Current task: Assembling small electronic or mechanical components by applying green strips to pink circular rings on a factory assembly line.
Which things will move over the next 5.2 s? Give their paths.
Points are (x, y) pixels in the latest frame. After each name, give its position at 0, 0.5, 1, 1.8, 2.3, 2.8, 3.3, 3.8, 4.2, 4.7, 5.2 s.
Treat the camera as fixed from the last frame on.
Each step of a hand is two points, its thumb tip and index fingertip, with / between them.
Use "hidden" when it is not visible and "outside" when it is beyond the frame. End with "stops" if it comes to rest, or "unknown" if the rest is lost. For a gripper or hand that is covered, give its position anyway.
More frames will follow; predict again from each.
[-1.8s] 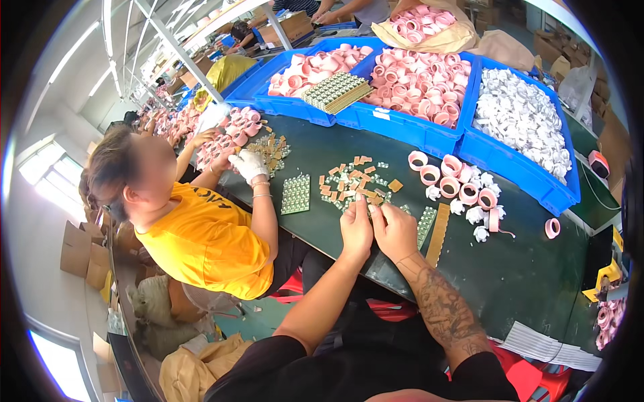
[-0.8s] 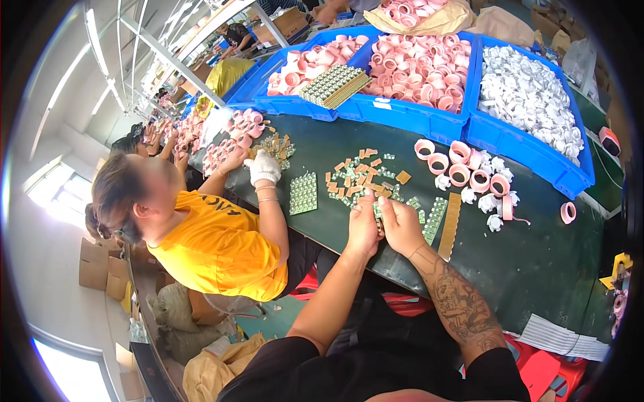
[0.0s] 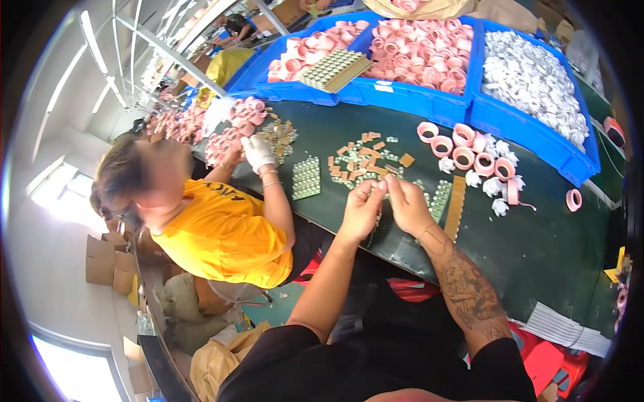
green circuit board strip: (380, 206) (370, 212) (366, 195) (376, 184) (376, 183) (376, 185) (374, 192) (348, 174) (377, 188) hidden hidden
left hand: (383, 183)/(387, 193) (372, 188)/(374, 204) (345, 171)/(357, 179) (366, 167)/(375, 187) (360, 164)/(375, 178) (365, 164)/(376, 178) (365, 172)/(380, 185) (349, 170)/(348, 178) (368, 175)/(380, 183) (354, 178)/(353, 197) (424, 225)/(421, 216)
right hand: (389, 178)/(383, 187) (382, 176)/(385, 201) (371, 185)/(380, 188) (384, 171)/(385, 174) (384, 179)/(386, 184) (377, 181)/(379, 193) (376, 180)/(378, 182) (382, 183)/(391, 180) (380, 183)/(380, 188) (371, 188)/(374, 185) (440, 189)/(448, 182)

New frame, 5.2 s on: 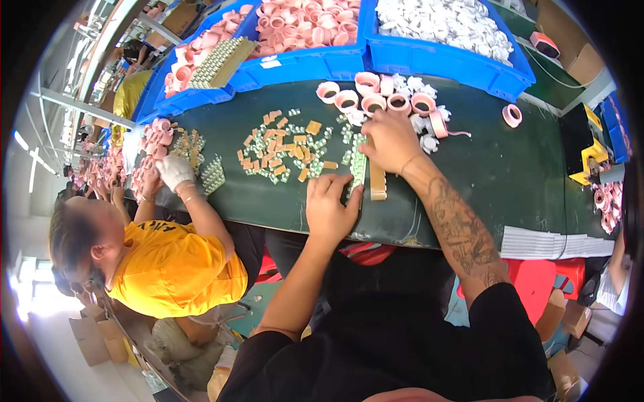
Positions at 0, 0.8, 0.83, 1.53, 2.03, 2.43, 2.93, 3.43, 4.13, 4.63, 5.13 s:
green circuit board strip: (357, 166) (309, 203) (307, 200) (309, 208) (307, 204) (307, 207) (306, 206) (303, 196) (309, 193) (301, 191) (302, 188)
left hand: (358, 189)/(351, 181) (312, 178)/(319, 184) (309, 177)/(317, 183) (313, 178)/(321, 181) (308, 174)/(315, 171) (306, 178)/(315, 184) (309, 179)/(317, 187) (301, 163)/(302, 159) (310, 180)/(318, 180) (312, 180)/(314, 180) (301, 168)/(303, 162)
right hand: (365, 147)/(372, 137) (312, 169)/(323, 177) (312, 164)/(321, 179) (313, 160)/(315, 179) (311, 162)/(321, 171) (309, 163)/(317, 182) (307, 166)/(320, 184) (313, 158)/(331, 160) (312, 161)/(321, 177) (307, 168)/(314, 180) (311, 157)/(336, 167)

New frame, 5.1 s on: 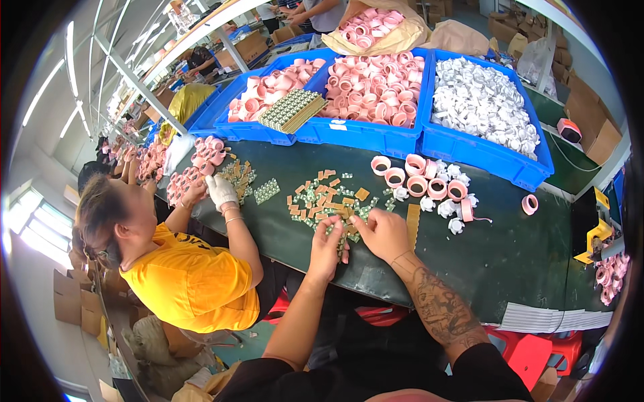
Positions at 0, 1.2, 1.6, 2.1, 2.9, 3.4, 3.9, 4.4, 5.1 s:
tan circuit board strip: (413, 227) (413, 227) (413, 227) (413, 227) (413, 227) (413, 227) (396, 239) (399, 248) (344, 260)
left hand: (342, 225)/(343, 220) (342, 232)/(345, 241) (340, 235)/(344, 243) (344, 235)/(348, 243) (339, 229)/(346, 242) (317, 211)/(316, 228) (172, 333)/(283, 376) (186, 344)/(310, 400) (364, 226)/(362, 227)
right hand: (355, 218)/(372, 231) (347, 228)/(352, 236) (349, 225)/(346, 242) (350, 225)/(353, 243) (348, 231)/(353, 239) (365, 214)/(383, 219) (402, 216)/(417, 202) (410, 217)/(420, 205) (375, 210)/(374, 214)

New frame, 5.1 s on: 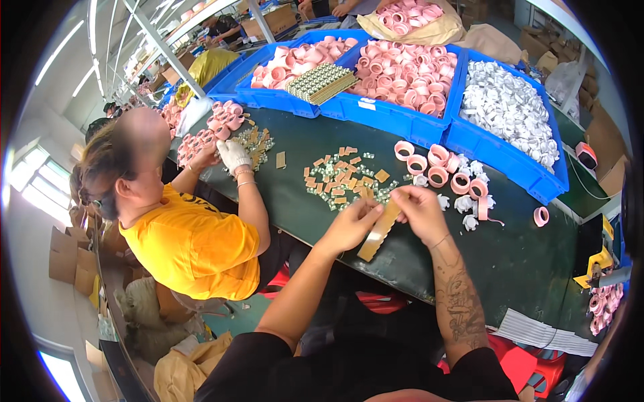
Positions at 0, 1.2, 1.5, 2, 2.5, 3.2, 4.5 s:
tan circuit board strip: (379, 230) (371, 235) (371, 235) (366, 234) (368, 231) (367, 229) (375, 219)
left hand: (383, 207)/(379, 208) (377, 209)/(382, 213) (373, 208)/(380, 212) stops
right hand: (396, 193)/(393, 197) (384, 197)/(388, 196) (377, 206)/(378, 209) (375, 207)/(380, 205) (378, 203)/(379, 204) (381, 203)/(387, 192) (376, 204)/(379, 203)

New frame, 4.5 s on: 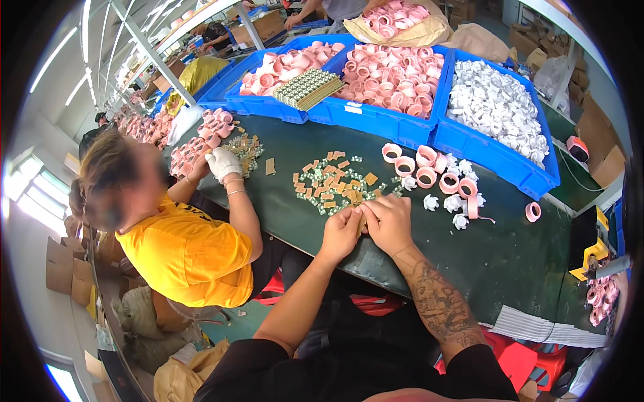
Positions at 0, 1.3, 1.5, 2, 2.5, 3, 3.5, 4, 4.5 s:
tan circuit board strip: (362, 223) (360, 226) (359, 227) (358, 223) (352, 204) (357, 218) (357, 216) (357, 217) hidden
left hand: (360, 208)/(367, 216) (358, 209)/(364, 215) (356, 208)/(364, 214) (356, 206)/(362, 217) (348, 200)/(355, 201) (350, 207)/(360, 215) (354, 211)/(355, 213) (346, 210)/(351, 220) (355, 213)/(360, 223)

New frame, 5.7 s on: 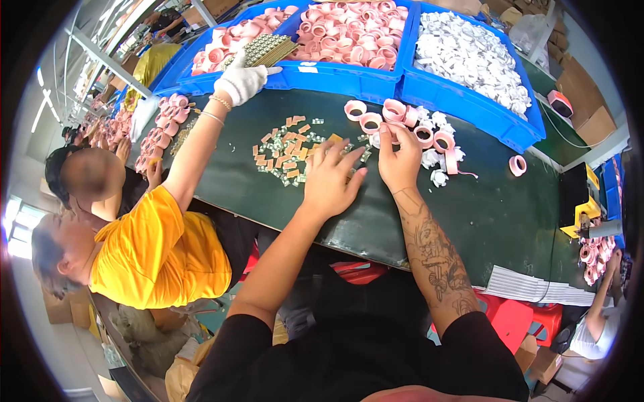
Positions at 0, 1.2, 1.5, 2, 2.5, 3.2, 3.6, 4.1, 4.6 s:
pile of small circuit board pieces: (294, 151) (277, 144) (222, 131) (222, 131) (221, 129) (213, 134) stops
left hand: (362, 171)/(361, 151) (321, 145)/(315, 128) (253, 122)/(249, 115) (312, 138)/(309, 116) (270, 124)/(256, 111) (275, 194)/(263, 167) (237, 156)/(223, 140) (256, 182)/(238, 159) (231, 160)/(223, 155)
right hand: (384, 128)/(385, 126) (376, 134)/(380, 139) (374, 134)/(379, 141) (372, 138)/(377, 144) stops

